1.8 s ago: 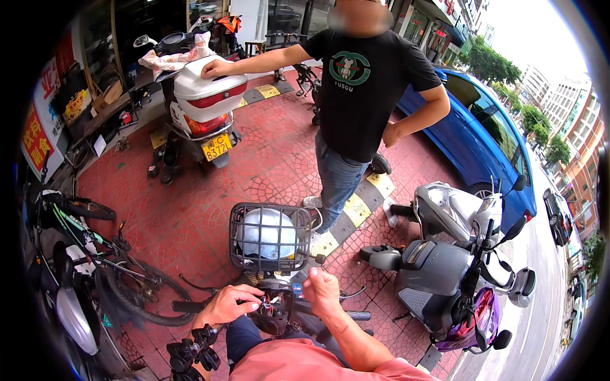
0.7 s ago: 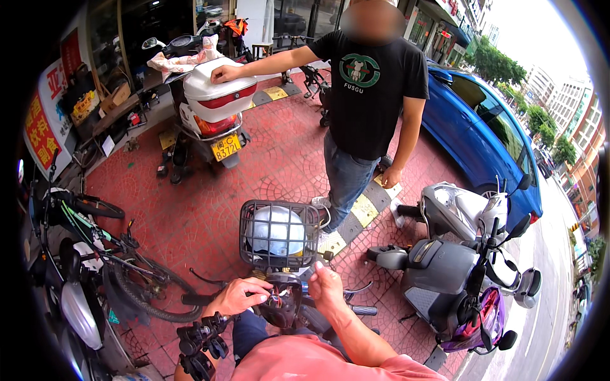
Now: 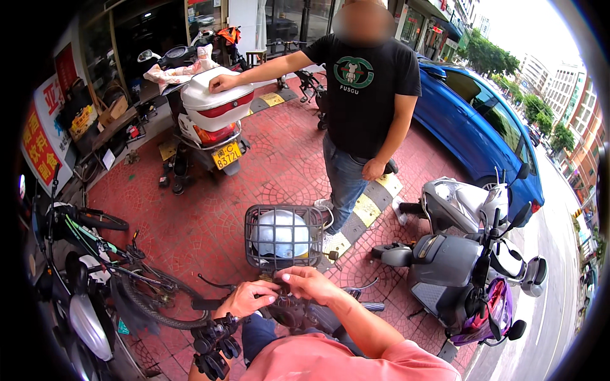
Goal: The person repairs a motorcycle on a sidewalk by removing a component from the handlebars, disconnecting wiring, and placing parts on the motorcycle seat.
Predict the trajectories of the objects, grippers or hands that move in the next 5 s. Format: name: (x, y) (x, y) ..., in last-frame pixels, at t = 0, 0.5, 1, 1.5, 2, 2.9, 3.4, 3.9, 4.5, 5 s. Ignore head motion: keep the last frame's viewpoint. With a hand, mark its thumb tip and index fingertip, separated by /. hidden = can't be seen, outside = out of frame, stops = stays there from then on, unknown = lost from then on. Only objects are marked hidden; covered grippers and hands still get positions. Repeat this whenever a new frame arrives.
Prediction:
black plastic headlight housing cover: (289, 315) (289, 315) (289, 315) (285, 315) (278, 317) stops
right hand: (284, 274)/(278, 274) (297, 288)/(294, 286) (304, 305)/(304, 303) (301, 305)/(297, 294) (298, 320)/(290, 305) (304, 305)/(302, 295) (289, 288)/(297, 291) (295, 297)/(299, 299) (300, 290)/(301, 295) (301, 292)/(301, 299)

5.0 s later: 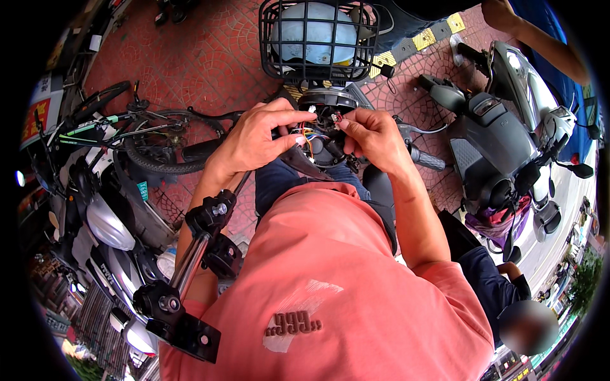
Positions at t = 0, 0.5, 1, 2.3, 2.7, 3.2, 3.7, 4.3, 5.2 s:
left hand: (298, 140)/(313, 117) (298, 140)/(314, 117) (298, 140)/(313, 119) (313, 131)/(305, 125) (319, 140)/(310, 132) (301, 124)/(294, 114) (304, 124)/(299, 117) (301, 123)/(300, 116) (292, 114)/(297, 109)

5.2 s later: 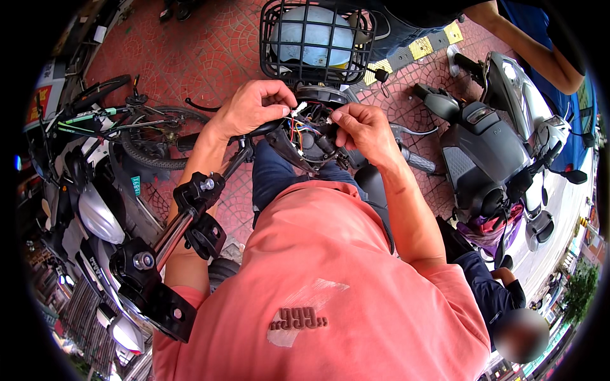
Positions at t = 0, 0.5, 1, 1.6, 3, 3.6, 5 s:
left hand: (286, 110)/(292, 106) (283, 108)/(292, 106) (284, 108)/(292, 106) (284, 109)/(291, 108) (283, 110)/(290, 109) (314, 122)/(323, 110) (297, 113)/(314, 116)
right hand: (336, 114)/(332, 124) (335, 113)/(330, 123) (335, 114)/(330, 123) (332, 130)/(331, 131) (337, 114)/(334, 122) stops

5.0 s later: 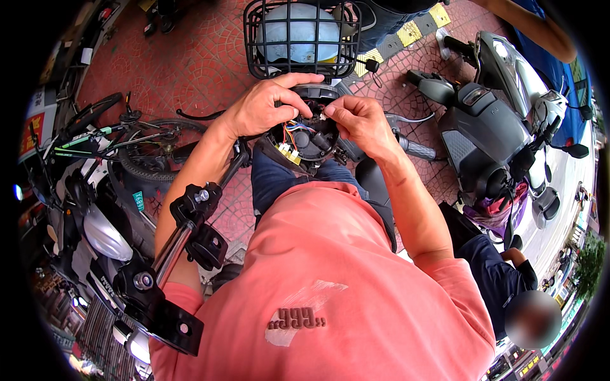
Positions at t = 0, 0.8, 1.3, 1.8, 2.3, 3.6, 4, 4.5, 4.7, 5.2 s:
left hand: (289, 113)/(307, 114) (295, 113)/(309, 113) (198, 116)/(202, 107) (209, 138)/(205, 125) (227, 144)/(220, 121) (154, 81)/(154, 85) (119, 57)/(122, 57) (111, 120)/(114, 122) (95, 113)/(100, 113) (80, 89)/(80, 90)
right hand: (329, 108)/(325, 117) (329, 108)/(326, 117) (325, 108)/(325, 117) (333, 89)/(335, 102) (368, 71)/(364, 83) (265, 202)/(265, 202) (215, 65)/(215, 66) (171, 30)/(177, 32) (146, 11)/(149, 11) (106, 11)/(109, 11)

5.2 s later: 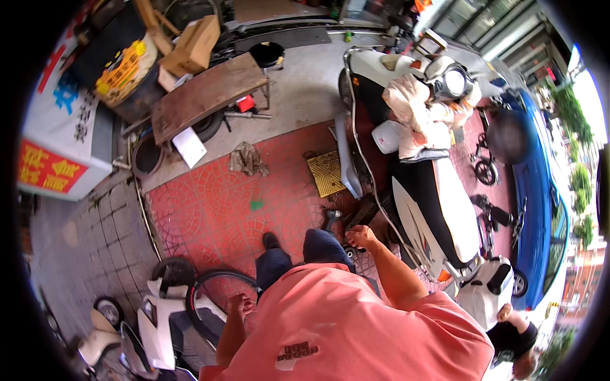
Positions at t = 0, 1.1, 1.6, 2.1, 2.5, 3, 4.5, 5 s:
left hand: (243, 294)/(244, 295) (284, 90)/(281, 92) (275, 70)/(273, 71) (263, 76)/(261, 78) (266, 76)/(263, 79) (290, 62)/(287, 66) (272, 56)/(269, 60) (299, 34)/(296, 38)
right hand: (345, 234)/(346, 236) (577, 242)/(570, 208) (568, 107)/(552, 110) (448, 34)/(445, 42) (435, 43)/(436, 52) (453, 76)/(455, 89) (336, 149)/(332, 154) (353, 86)/(347, 86)

